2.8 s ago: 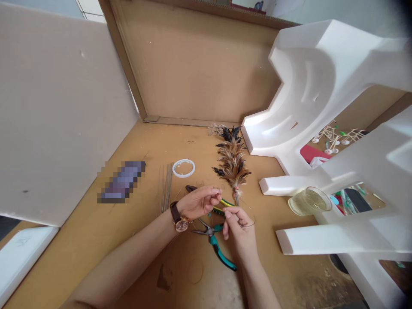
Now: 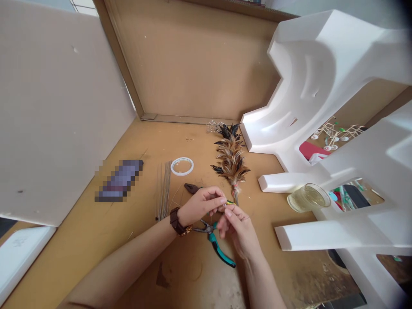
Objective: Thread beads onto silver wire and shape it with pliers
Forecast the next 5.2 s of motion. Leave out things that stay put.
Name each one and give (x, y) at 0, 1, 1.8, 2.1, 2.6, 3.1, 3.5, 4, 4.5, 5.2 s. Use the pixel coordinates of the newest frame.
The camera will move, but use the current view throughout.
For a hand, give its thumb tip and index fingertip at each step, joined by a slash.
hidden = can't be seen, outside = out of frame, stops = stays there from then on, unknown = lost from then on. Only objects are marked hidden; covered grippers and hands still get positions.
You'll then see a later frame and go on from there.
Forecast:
right hand: (228, 209)/(223, 212) (223, 211)/(220, 208) (226, 208)/(224, 203) (232, 203)/(225, 201) (234, 201)/(226, 198) (226, 208)/(226, 202) (228, 207)/(226, 202) (228, 207)/(226, 202) (224, 209)/(222, 205) (226, 209)/(224, 206)

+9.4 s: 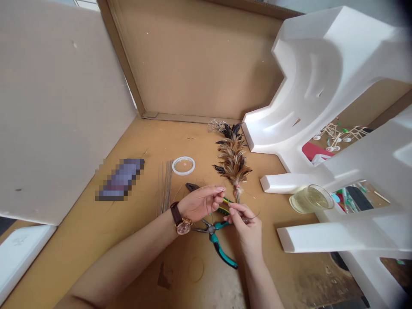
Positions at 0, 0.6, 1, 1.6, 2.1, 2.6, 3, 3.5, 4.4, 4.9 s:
small clear bead: (224, 190) (224, 189) (224, 189) (225, 191) (223, 191) (223, 191) (221, 201) (228, 205) hidden hidden
left hand: (223, 190)/(224, 191) (223, 191)/(224, 191) (223, 191)/(224, 191) (225, 191)/(225, 190) (224, 190)/(225, 190) (224, 193)/(223, 190) (223, 204)/(223, 201) (228, 203)/(227, 205) (224, 195)/(225, 197) (198, 167)/(200, 166)

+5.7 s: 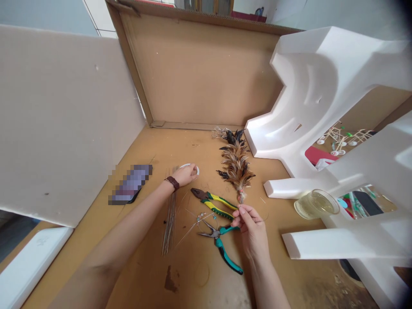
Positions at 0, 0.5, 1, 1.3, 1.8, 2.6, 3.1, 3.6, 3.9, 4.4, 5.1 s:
thin silver wire with beads: (241, 209) (241, 209) (240, 214) (241, 219) (240, 214) (241, 217) (240, 217) (234, 216) (232, 214) (236, 214) (238, 214)
small clear bead: hidden hidden hidden hidden (223, 190) (229, 197) (236, 208) hidden hidden hidden hidden
left hand: (196, 174)/(198, 171) (187, 165)/(188, 166) unknown
right hand: (241, 209)/(239, 208) (241, 209)/(239, 207) (242, 207)/(236, 206) (248, 204)/(234, 202) (236, 212)/(233, 210) (234, 213)/(231, 213) (242, 209)/(233, 212) (236, 214)/(229, 206) (234, 215)/(228, 205) (232, 216)/(230, 210) (236, 213)/(234, 208)

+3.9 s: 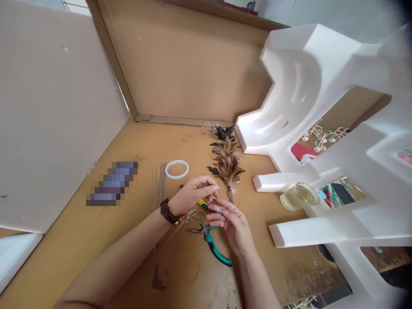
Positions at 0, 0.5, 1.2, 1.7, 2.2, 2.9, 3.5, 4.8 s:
small clear bead: hidden hidden hidden hidden (205, 177) (216, 190) stops
left hand: (218, 187)/(217, 192) (223, 197)/(222, 200) (175, 164)/(175, 166) (175, 164)/(176, 167) (204, 178)/(204, 178) (216, 191)/(218, 194) (216, 194)/(216, 191) (217, 191)/(217, 191)
right hand: (223, 210)/(217, 200) (221, 211)/(219, 205) (226, 207)/(223, 203) (224, 207)/(222, 203) (222, 208)/(221, 206) (220, 210)/(219, 209) stops

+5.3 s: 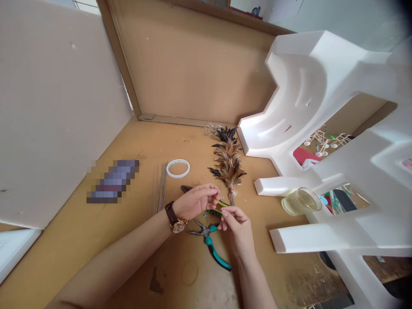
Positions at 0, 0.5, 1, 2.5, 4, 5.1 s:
thin silver wire with beads: (229, 215) (249, 210) (248, 213) (232, 210) stops
left hand: (218, 192)/(219, 194) (220, 200)/(218, 204) (220, 208)/(219, 213) (224, 191)/(224, 193) (225, 191)/(224, 190) (230, 199)/(229, 202)
right hand: (223, 212)/(222, 211) (251, 201)/(251, 202) (248, 202)/(247, 202) (227, 208)/(225, 206) (228, 208)/(225, 207) (232, 208)/(228, 206)

